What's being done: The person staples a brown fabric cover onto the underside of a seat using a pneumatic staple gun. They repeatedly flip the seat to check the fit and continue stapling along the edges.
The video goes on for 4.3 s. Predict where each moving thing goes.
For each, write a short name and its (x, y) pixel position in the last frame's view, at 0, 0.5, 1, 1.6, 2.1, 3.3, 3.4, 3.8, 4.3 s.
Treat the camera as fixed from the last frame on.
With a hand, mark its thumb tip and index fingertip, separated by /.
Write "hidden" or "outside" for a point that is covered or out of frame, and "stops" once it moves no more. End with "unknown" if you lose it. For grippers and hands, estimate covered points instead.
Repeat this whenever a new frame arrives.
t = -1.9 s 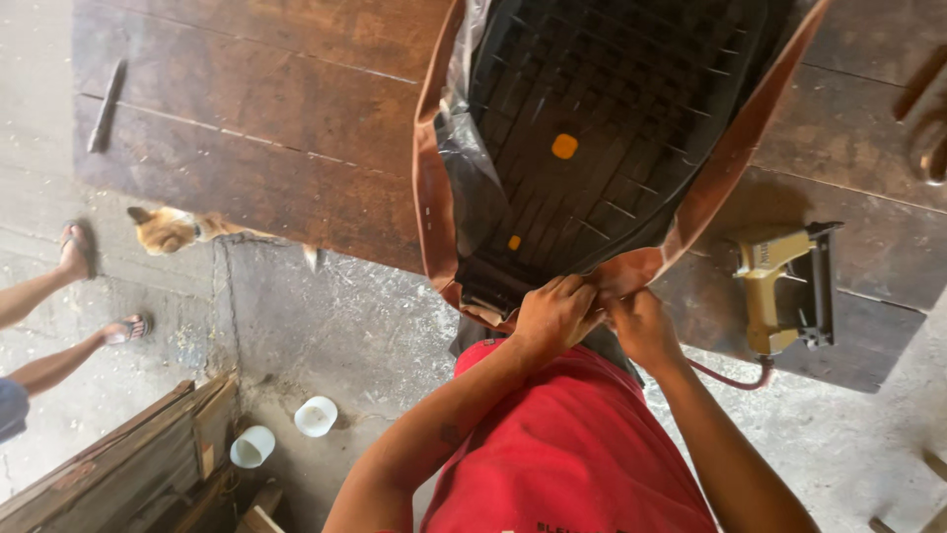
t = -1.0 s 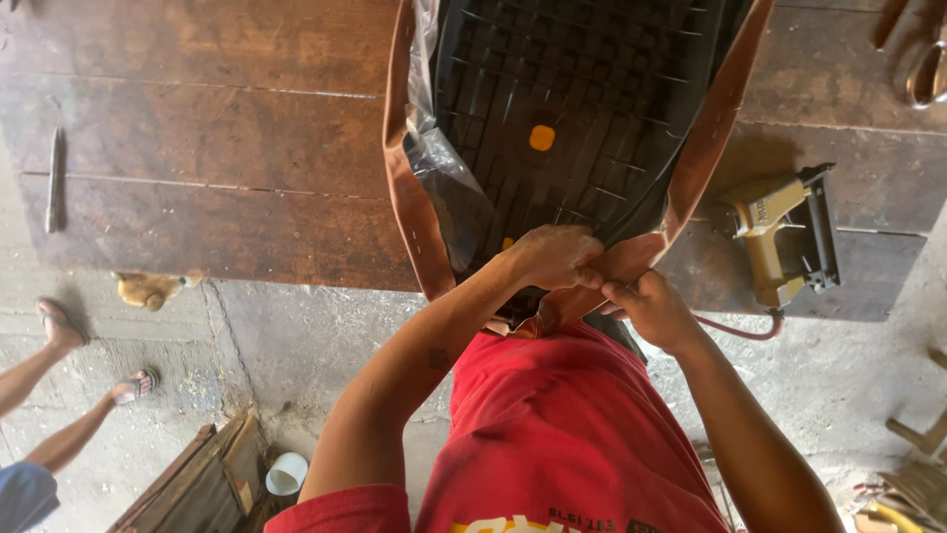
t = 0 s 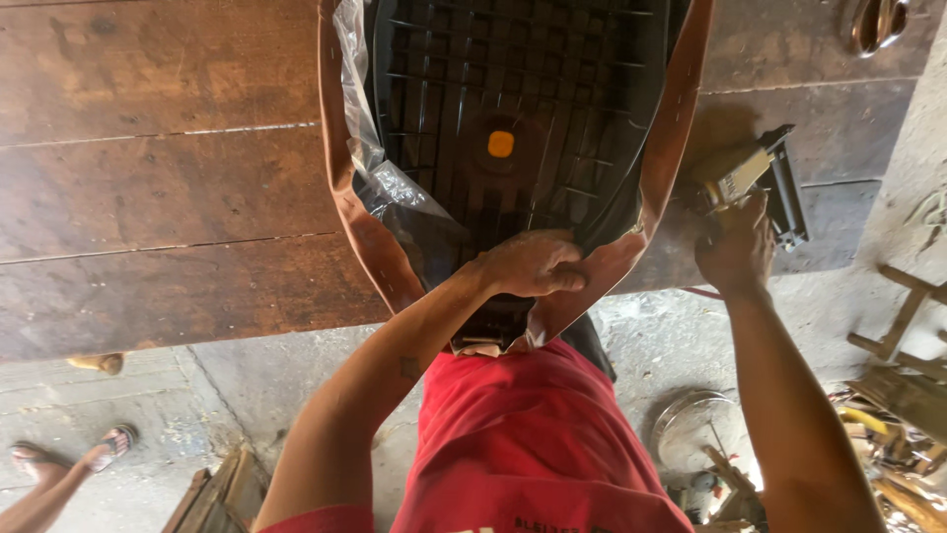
motorcycle seat with brown cover: (515, 67) (518, 74) (536, 77) (548, 74) (549, 71) (522, 51) (527, 55) (518, 99) (506, 106)
yellow pneumatic staple gun: (752, 192) (762, 346) (651, 369) (665, 395) (680, 409) (746, 232) (734, 232) (739, 239) (736, 245)
left hand: (581, 287)/(566, 273) (583, 288)/(571, 272) (594, 293)/(588, 277) (598, 297)/(593, 284) (596, 296)/(589, 283) (631, 188)/(610, 198) (608, 204)/(585, 217) (565, 293)/(554, 289) (576, 309)/(559, 302)
right hand: (698, 223)/(769, 161) (738, 351)/(765, 337) (634, 411)/(669, 353) (642, 432)/(690, 420) (673, 440)/(710, 407) (694, 240)/(755, 198) (689, 248)/(742, 202) (689, 262)/(716, 217) (592, 271)/(578, 274)

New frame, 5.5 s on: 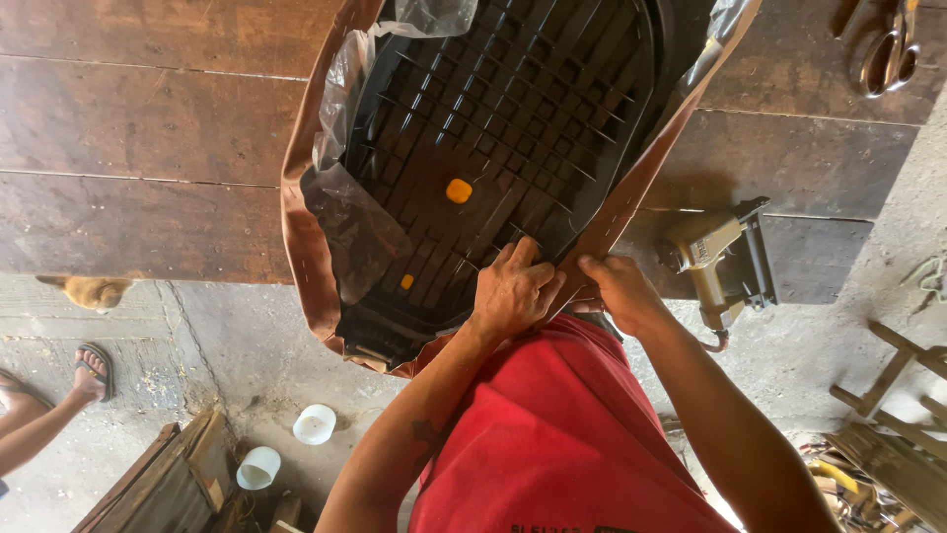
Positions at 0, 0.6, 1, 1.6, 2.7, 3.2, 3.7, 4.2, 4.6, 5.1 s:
yellow pneumatic staple gun: (719, 261) (719, 261) (720, 251) (699, 265) (686, 256) (671, 275) (678, 291) (768, 292) (718, 330) (679, 383)
left hand: (561, 277)/(548, 282) (561, 273)/(544, 281) (562, 274)/(550, 279) (571, 278)/(558, 284) (581, 288)/(574, 286) (582, 288)/(578, 284) (577, 289)/(577, 282) (579, 285)/(572, 285) (576, 279)/(568, 273) (572, 278)/(565, 267)
right hand: (583, 255)/(569, 263) (630, 266)/(632, 246) (680, 264)/(737, 225) (678, 289)/(700, 231) (674, 296)/(669, 261) (649, 300)/(667, 247) (666, 330)/(667, 322) (720, 318)/(754, 319) (685, 346)/(721, 315) (651, 378)/(662, 360)

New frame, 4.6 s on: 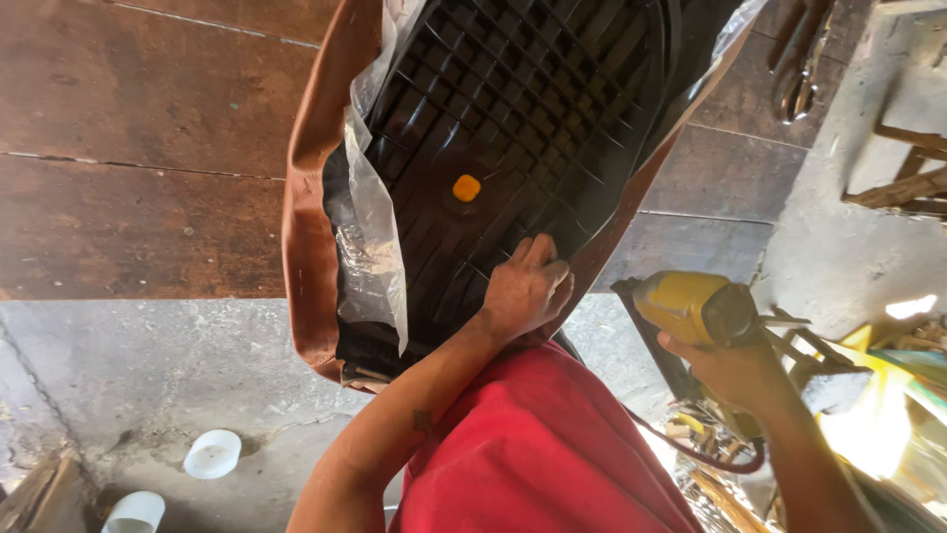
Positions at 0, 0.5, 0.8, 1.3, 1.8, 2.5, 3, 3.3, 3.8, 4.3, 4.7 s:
motorcycle seat with brown cover: (521, 96) (509, 91) (508, 80) (531, 86) (530, 86) (532, 86) (514, 72) (516, 74) (531, 88) (527, 89) (541, 89)
yellow pneumatic staple gun: (692, 323) (643, 371) (630, 365) (624, 354) (622, 361) (608, 358) (609, 355) (605, 353) (604, 354) (608, 353) (597, 356)
left hand: (571, 280)/(563, 275) (557, 278)/(549, 267) (548, 268)/(540, 259) (547, 268)/(549, 270) (539, 262)/(544, 263) (526, 267)/(528, 262) (521, 262)/(518, 251) (519, 255)/(515, 252) (538, 257)/(540, 253) (548, 254)/(540, 243) (552, 255)/(560, 246)
right hand: (667, 339)/(690, 309) (617, 369)/(622, 350) (608, 367)/(620, 342) (602, 361)/(614, 346) (601, 371)/(608, 365) (588, 370)/(598, 355) (587, 368)/(592, 350) (584, 369)/(589, 354) (584, 370)/(591, 354) (588, 369)/(594, 349) (577, 370)/(583, 352)

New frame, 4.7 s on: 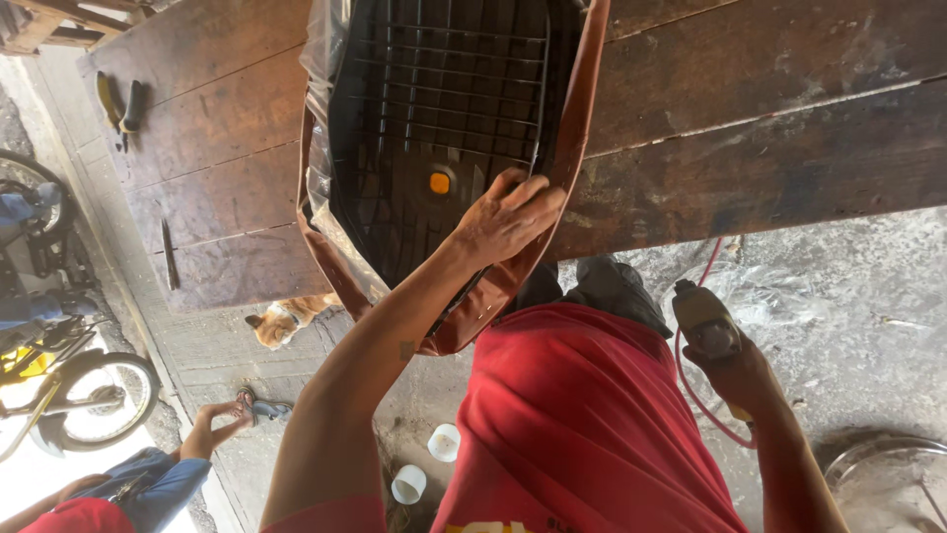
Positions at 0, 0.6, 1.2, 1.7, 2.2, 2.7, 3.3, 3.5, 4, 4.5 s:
motorcycle seat with brown cover: (451, 81) (453, 79) (453, 76) (453, 81) (455, 81) (460, 77) (468, 81) (460, 80) (461, 86) (474, 88)
yellow pneumatic staple gun: (707, 329) (707, 323) (751, 288) (733, 152) (705, 158) (705, 158) (705, 158) (705, 158) (733, 153) (718, 146)
left hand: (541, 216)/(549, 205) (543, 218)/(538, 215) (527, 235)/(530, 209) (534, 246)/(523, 218) (536, 245)/(528, 220) (542, 243)/(533, 221) (547, 242)/(531, 231) (546, 245)/(536, 231) (564, 223)/(528, 186) (572, 221)/(548, 182)
right hand: (687, 349)/(709, 329) (687, 346)/(709, 321) (722, 309)/(753, 283) (693, 172)/(750, 115) (571, 217)/(573, 208) (579, 210)/(583, 206) (603, 178)/(599, 175) (657, 118)/(669, 119) (725, 213)/(770, 188) (668, 181)/(741, 112)

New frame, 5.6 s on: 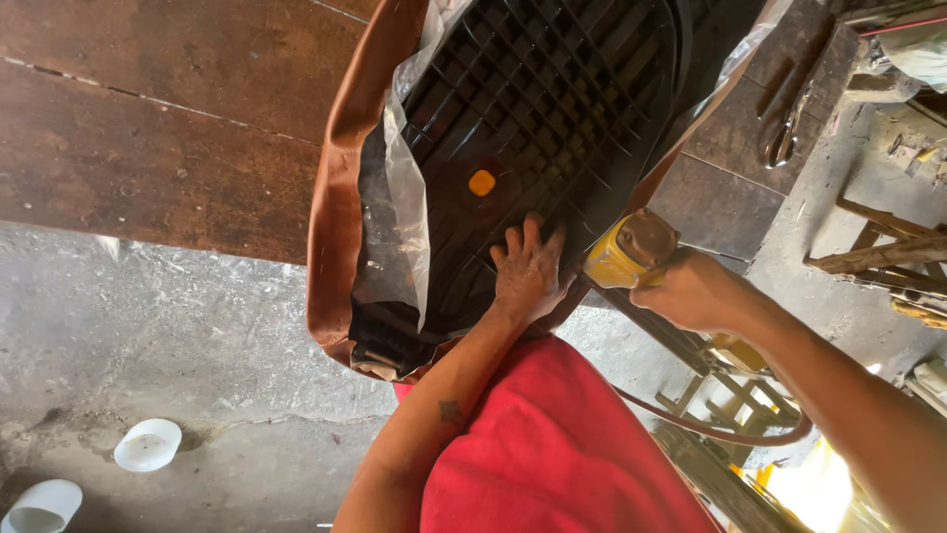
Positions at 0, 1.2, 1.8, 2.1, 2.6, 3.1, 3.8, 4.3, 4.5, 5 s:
motorcycle seat with brown cover: (547, 92) (487, 83) (482, 83) (485, 97) (492, 112) (511, 104) (552, 103) (557, 105) (558, 104) (548, 106)
yellow pneumatic staple gun: (639, 264) (687, 253) (690, 263) (690, 263) (684, 251) (691, 314) (640, 301) (636, 321) (625, 323) (670, 381)
left hand: (575, 271)/(561, 226) (541, 312)/(498, 300) (536, 300)/(502, 300) (543, 303)/(509, 306) (546, 303)/(517, 310) (549, 300)/(518, 309) (559, 302)/(537, 310) (562, 303)/(543, 309) (560, 302)/(545, 306) (539, 342)/(530, 310)
right hand: (647, 304)/(643, 302) (620, 260)/(685, 229) (545, 332)/(528, 308) (541, 320)/(525, 306) (636, 282)/(695, 240) (664, 312)/(698, 273) (653, 338)/(616, 327) (629, 363)/(639, 368) (614, 359)/(611, 354) (633, 390)/(657, 361)

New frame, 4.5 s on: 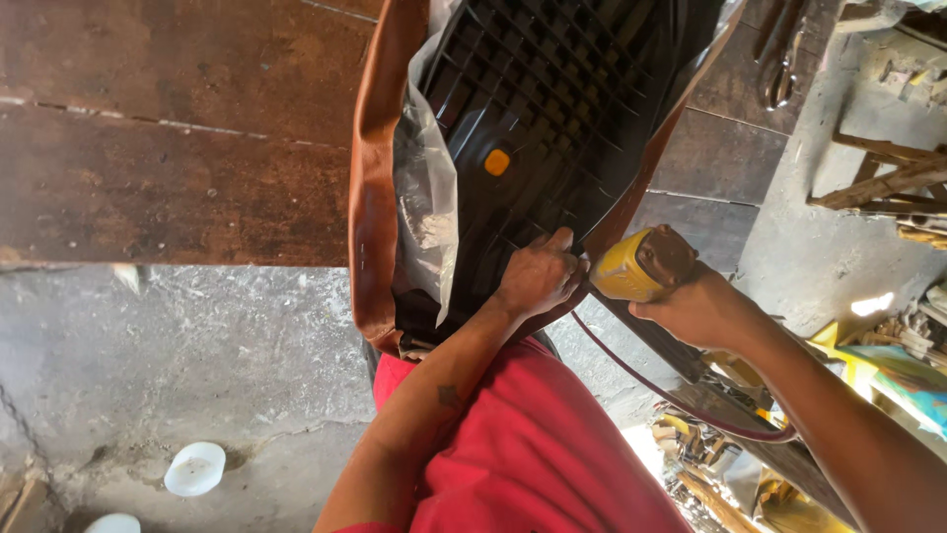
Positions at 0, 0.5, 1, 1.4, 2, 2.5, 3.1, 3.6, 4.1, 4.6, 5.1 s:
motorcycle seat with brown cover: (550, 74) (542, 77) (536, 90) (546, 93) (553, 93) (553, 85) (521, 78) (547, 62) (538, 60) (539, 44) (364, 176)
yellow pneumatic staple gun: (651, 278) (705, 326) (659, 349) (642, 329) (613, 334) (664, 346) (672, 336) (707, 211) (708, 235) stops
left hand: (585, 267)/(570, 273) (570, 308)/(556, 279) (567, 292)/(553, 289) (566, 295)/(553, 288) (566, 294)/(556, 287) (567, 292)/(557, 283) (533, 304)/(519, 284) (389, 292)/(384, 274) (284, 63)/(279, 61) (363, 62)/(352, 27) (459, 325)/(461, 311)
right hand: (644, 316)/(640, 312) (668, 341)/(688, 310) (629, 362)/(653, 328) (614, 365)/(623, 351) (600, 371)/(618, 348) (635, 364)/(663, 325) (646, 347)/(654, 337) (672, 225)/(707, 194) (623, 238)/(615, 223) (616, 194)/(620, 190) (582, 78)/outside

